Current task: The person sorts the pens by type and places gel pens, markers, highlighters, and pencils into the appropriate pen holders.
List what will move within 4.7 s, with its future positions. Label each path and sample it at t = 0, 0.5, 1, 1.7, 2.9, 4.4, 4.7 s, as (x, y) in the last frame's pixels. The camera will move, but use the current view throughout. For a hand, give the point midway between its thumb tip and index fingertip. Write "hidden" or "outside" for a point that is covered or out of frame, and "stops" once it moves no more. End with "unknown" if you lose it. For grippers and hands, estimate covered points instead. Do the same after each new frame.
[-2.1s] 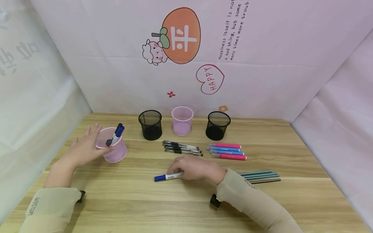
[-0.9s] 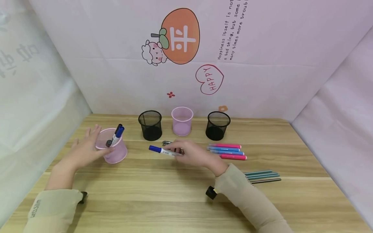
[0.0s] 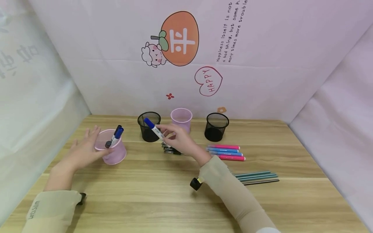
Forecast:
white marker with blue cap: (156, 130) (146, 124) (134, 118) (112, 139) (103, 147) stops
right hand: (162, 133) (150, 125) (136, 120) (122, 128) (128, 132) (154, 135) (164, 136)

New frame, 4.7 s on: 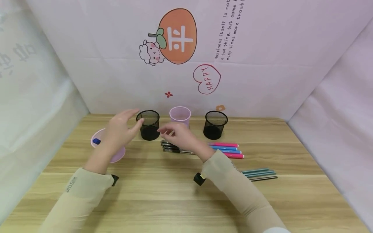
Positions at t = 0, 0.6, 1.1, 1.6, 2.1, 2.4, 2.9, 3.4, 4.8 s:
black gel pen: (180, 152) (180, 152) (180, 152) (180, 152) (180, 152) (180, 152) (180, 151) (180, 150) (184, 138)
left hand: (145, 115) (153, 114) (154, 113) (153, 113) (151, 114) stops
right hand: (163, 134) (175, 138) (179, 147) (182, 152) (183, 153) (183, 153) (183, 153) (182, 153) (186, 137)

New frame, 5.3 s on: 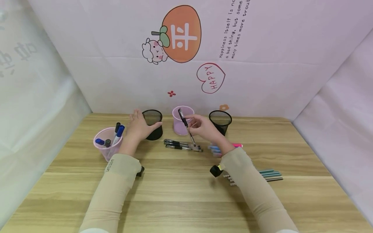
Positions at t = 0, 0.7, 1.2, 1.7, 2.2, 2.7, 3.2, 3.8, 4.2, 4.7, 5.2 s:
black gel pen: (187, 127) (180, 102) (170, 99) (163, 106) (156, 120) stops
right hand: (190, 124) (185, 99) (174, 97) (167, 103) (167, 109) (170, 110) (175, 112) (181, 118) (181, 127) (182, 134) (182, 139)

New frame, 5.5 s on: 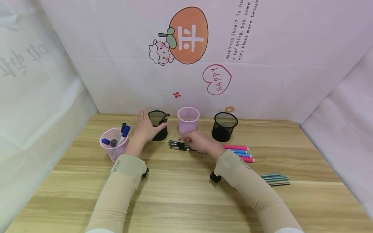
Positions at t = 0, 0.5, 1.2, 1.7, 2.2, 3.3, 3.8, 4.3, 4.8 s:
black gel pen: (184, 144) (185, 142) (187, 141) (188, 141) (189, 138) (189, 121) (187, 108) (178, 99) (171, 105)
right hand: (187, 142) (187, 141) (189, 141) (190, 141) (191, 138) (191, 119) (191, 105) (181, 100) (175, 103)

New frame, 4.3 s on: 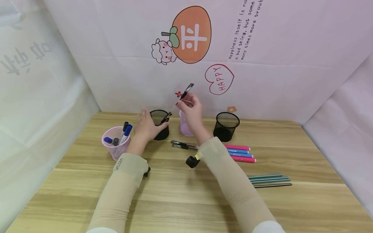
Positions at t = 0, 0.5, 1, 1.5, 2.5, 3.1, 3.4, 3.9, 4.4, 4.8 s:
black gel pen: (181, 98) (173, 104) (166, 117) (164, 120) hidden hidden hidden hidden hidden hidden
right hand: (183, 99) (177, 103) (180, 103) (179, 106) (192, 123) (193, 130) (191, 135) (190, 140) stops

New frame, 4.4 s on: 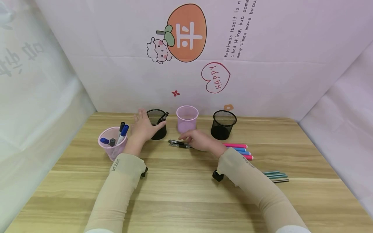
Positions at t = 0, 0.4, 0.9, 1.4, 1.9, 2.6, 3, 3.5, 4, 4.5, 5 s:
black gel pen: (185, 144) (185, 144) (186, 143) (186, 142) (188, 138) (189, 132) (186, 122) (178, 106) (173, 97) (170, 100) (160, 116)
right hand: (188, 142) (188, 141) (188, 141) (188, 141) (189, 139) (191, 130) (189, 120) (182, 104) (177, 95) (174, 98) (173, 101)

